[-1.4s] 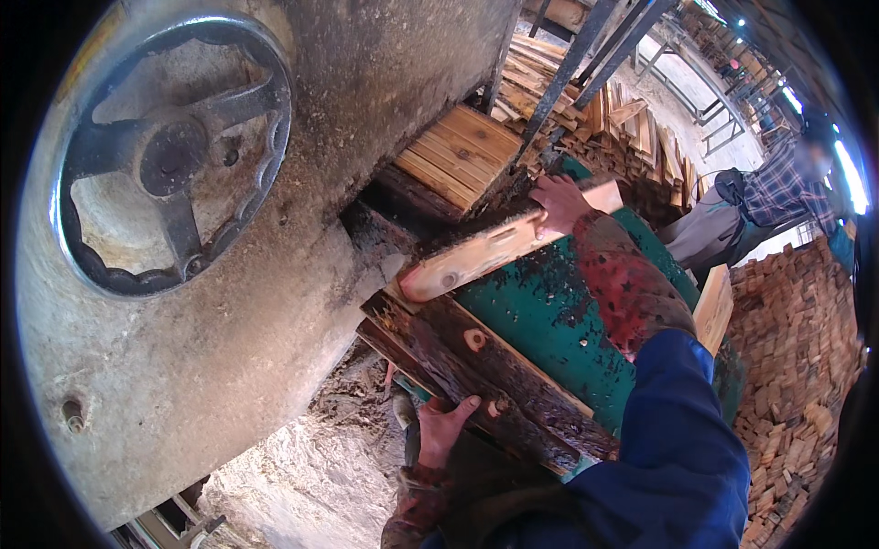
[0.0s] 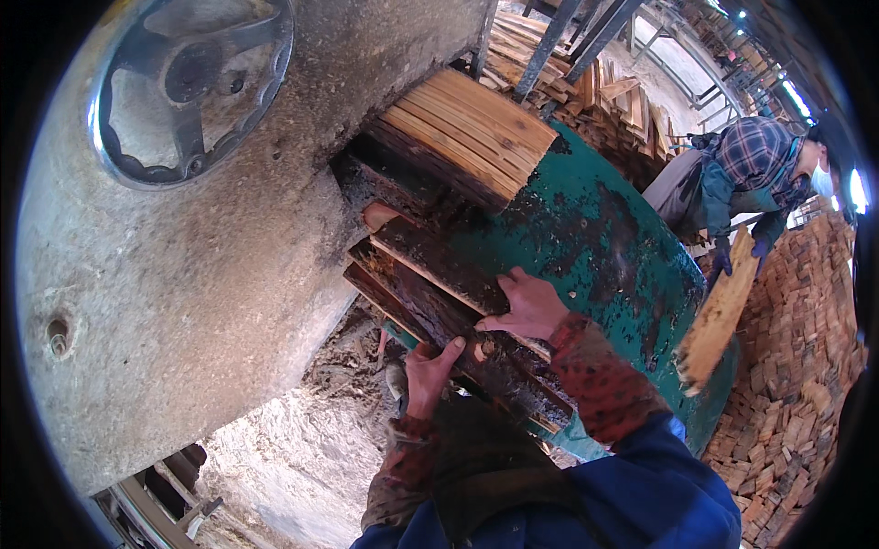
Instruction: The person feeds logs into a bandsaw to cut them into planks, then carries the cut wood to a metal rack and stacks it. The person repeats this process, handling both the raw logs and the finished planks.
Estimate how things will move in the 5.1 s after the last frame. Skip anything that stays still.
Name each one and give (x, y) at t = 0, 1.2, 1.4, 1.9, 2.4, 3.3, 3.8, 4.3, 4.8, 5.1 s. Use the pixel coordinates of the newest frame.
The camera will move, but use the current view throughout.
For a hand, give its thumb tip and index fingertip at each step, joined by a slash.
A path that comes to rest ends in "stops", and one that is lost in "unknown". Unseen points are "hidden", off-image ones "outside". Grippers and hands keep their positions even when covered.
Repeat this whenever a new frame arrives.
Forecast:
bundle of bark-covered slabs: (460, 336) (458, 338) (457, 334) (455, 334) (459, 339) (459, 343) (474, 329) (475, 324) (463, 325) (467, 325)
smooth orange-faced slab: (437, 165) (437, 165) (437, 165) (449, 213) (437, 206) (470, 310) (463, 348) (467, 341) (459, 346) (453, 346)
right hand: (482, 328)/(503, 280) (485, 318)/(511, 279) (533, 278)/(559, 264) (553, 285)/(571, 271) (469, 246)/(474, 209) (545, 381)/(552, 333) (511, 405)/(518, 362) (527, 411)/(529, 380) (495, 313)/(499, 284) (437, 206)/(443, 179)

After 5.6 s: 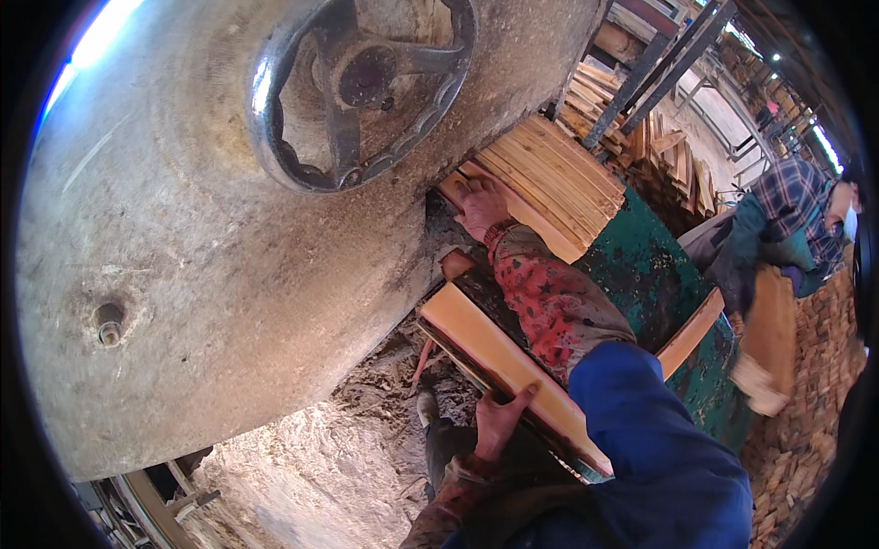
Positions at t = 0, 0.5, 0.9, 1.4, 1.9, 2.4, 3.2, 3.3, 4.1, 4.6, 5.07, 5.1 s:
bundle of bark-covered slabs: (511, 368) (525, 359) (531, 367) (524, 372) (532, 372) (534, 371) (540, 377) stops
smooth orange-faced slab: (515, 373) (519, 374) (519, 384) (503, 393) (502, 396) (501, 394) (485, 386) stops
ragged dark bark piece: hidden (498, 225) (559, 300) (560, 396) (551, 380) (552, 382) stops
left hand: (530, 389)/(516, 388) (527, 384)/(515, 385) (518, 384)/(504, 382) (500, 386)/(496, 389) (504, 384)/(498, 386) (505, 387)/(497, 384) (505, 380)/(490, 377) (503, 381)/(489, 378) (509, 381)/(496, 378) (509, 380)/(499, 376) (504, 381)/(491, 375) (505, 381)/(491, 376)
right hand: (458, 211)/(460, 188) (543, 257)/(541, 250) (626, 361)/(619, 344) (629, 436)/(620, 423) (589, 438)/(602, 398) (582, 444)/(601, 405) (571, 446)/(590, 409) stops

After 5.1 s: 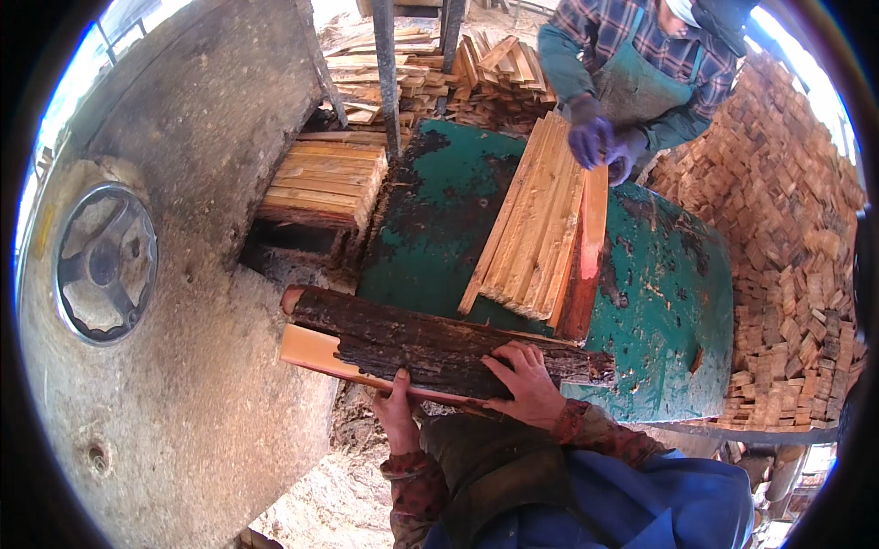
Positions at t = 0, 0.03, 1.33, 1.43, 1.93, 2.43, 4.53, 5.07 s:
bundle of bark-covered slabs: (433, 350) (431, 350) (406, 348) stops
rough bark-covered slab: (308, 217) (308, 217) (302, 249) (301, 248) (320, 259) (316, 275) (357, 354) (362, 360)
left hand: (399, 372)/(396, 370) (399, 372)/(396, 371) (421, 367)/(418, 370) (422, 368)/(416, 370) (421, 368)/(418, 372) (414, 369)/(411, 374) (415, 374)/(413, 375) (420, 369)/(417, 371)
right hand: (491, 403)/(487, 358) (491, 403)/(487, 358) (340, 262)/(324, 235) (341, 260)/(322, 236) (416, 267)/(402, 256) (377, 294)/(369, 269) (442, 392)/(429, 343) (356, 276)/(341, 242)

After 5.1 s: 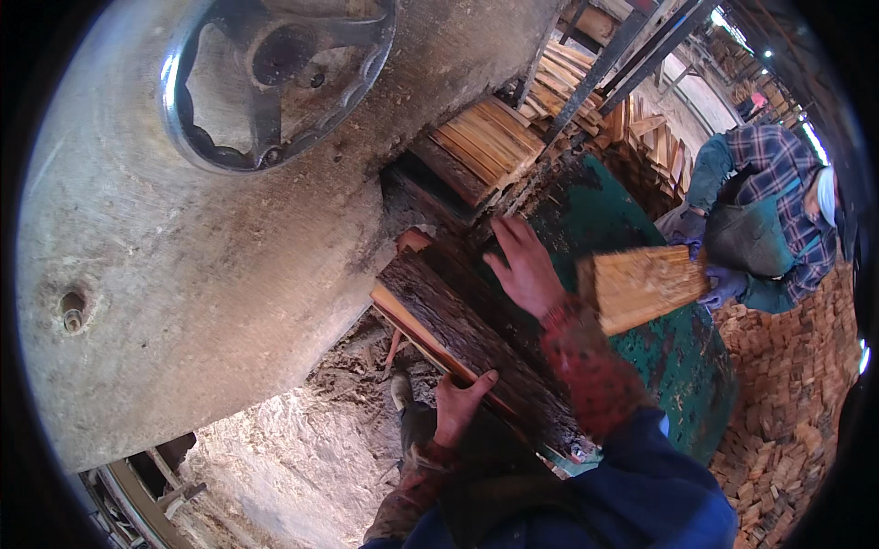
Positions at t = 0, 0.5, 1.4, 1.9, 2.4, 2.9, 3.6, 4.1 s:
dark slab with orange patch: (448, 172) (453, 181) (463, 204) (532, 277) (519, 334) (513, 328) stops
left hand: (490, 373)/(476, 371) (495, 376)/(478, 374) (491, 375)/(475, 373) (481, 373)/(469, 370) (475, 373)/(463, 371) (475, 369)/(462, 368) (466, 369)/(457, 371) (471, 376)/(460, 373)
right hand: (491, 260)/(498, 223) (488, 240)/(493, 200) (483, 239)/(478, 218) (579, 325)/(573, 309) (567, 373)/(569, 371) (539, 374)/(545, 340) (548, 367)/(546, 335) (529, 358)/(531, 329)

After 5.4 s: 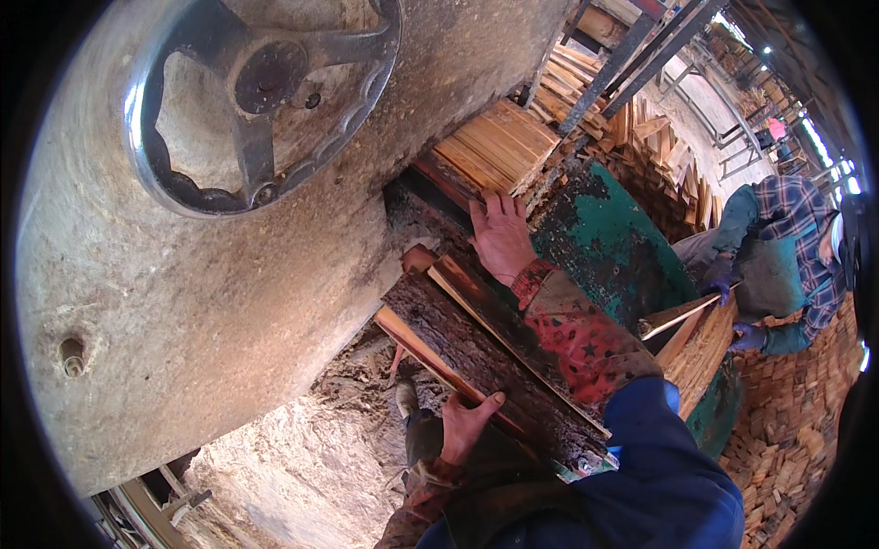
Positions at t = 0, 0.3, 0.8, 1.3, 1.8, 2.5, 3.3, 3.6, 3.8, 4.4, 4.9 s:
thin tapered bark strip: (683, 313) (683, 313) (683, 313) (608, 309) (663, 261) (515, 360) (505, 362) (514, 368) (512, 358) (519, 361) (495, 351)
reddish bark slab: (446, 185) (446, 185) (446, 185) (446, 185) (446, 185) (446, 185) (498, 262) (560, 283) (611, 324) (790, 123) (619, 91)
left hand: (498, 394)/(482, 392) (497, 395)/(483, 392) (488, 393)/(472, 388) (487, 395)/(467, 386) (487, 395)/(470, 392) (489, 393)/(474, 388) (480, 391)/(468, 391) (476, 389)/(466, 393) (466, 388)/(457, 389) (472, 385)/(462, 382) (488, 388)/(474, 388)
right hand: (476, 236)/(477, 198) (483, 234)/(484, 200) (590, 262)/(606, 248) (614, 292)/(615, 294) (662, 294)/(668, 264) (544, 394)/(540, 372) (557, 339)/(559, 320) (630, 344)/(629, 327) (669, 395)/(663, 373) (814, 190)/(802, 180) (485, 272)/(489, 257)

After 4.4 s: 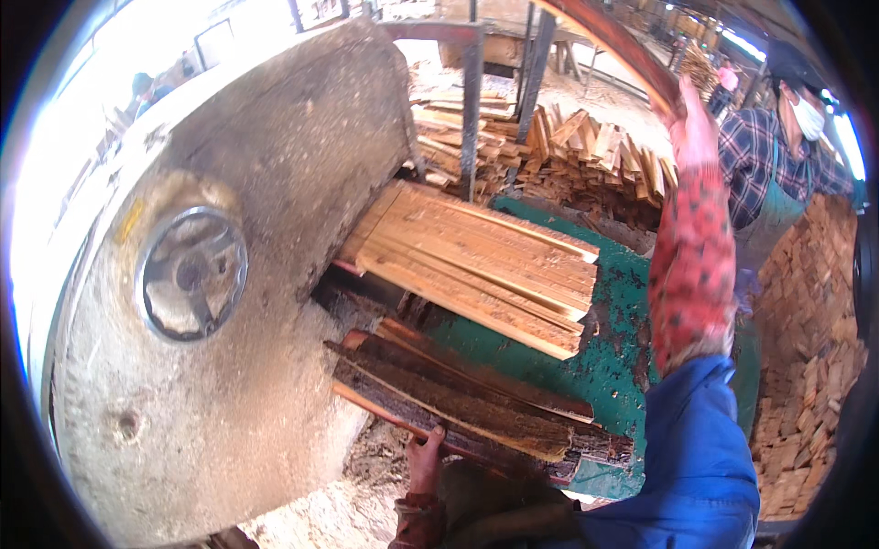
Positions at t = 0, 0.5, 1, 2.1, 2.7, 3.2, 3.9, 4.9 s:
bundle of bark-covered slabs: (460, 405) (443, 406) (444, 406) (449, 405) (449, 404) (451, 404) (466, 439) (463, 462)
rough bark-covered slab: (442, 423) (432, 415) (433, 413) (438, 414) (438, 415) (438, 415) (441, 450) (439, 464)
thin tapered bark strip: (453, 398) (442, 393) (441, 390) (449, 392) (454, 400) (451, 400) (468, 441) (458, 463)
reddish bark slab: (625, 48) (452, 137) hidden hidden hidden hidden hidden hidden
dark brown bark slab: (364, 284) (364, 284) (367, 285) (422, 310) (464, 375) (460, 375) (484, 413) (484, 440)
left hand: (438, 429)/(436, 429) (451, 428)/(446, 431) (459, 427)/(454, 428) (454, 428)/(452, 433) (447, 427)/(444, 427) (434, 426)/(438, 428) (425, 452)/(426, 432) (408, 456)/(438, 450)
right hand: (685, 93)/(673, 93) (406, 335)/(409, 321) (393, 307)/(380, 274) (495, 339)/(508, 331) (560, 393)/(567, 393) (503, 385)/(510, 373) (511, 460)/(521, 461) (495, 508)/(508, 485)

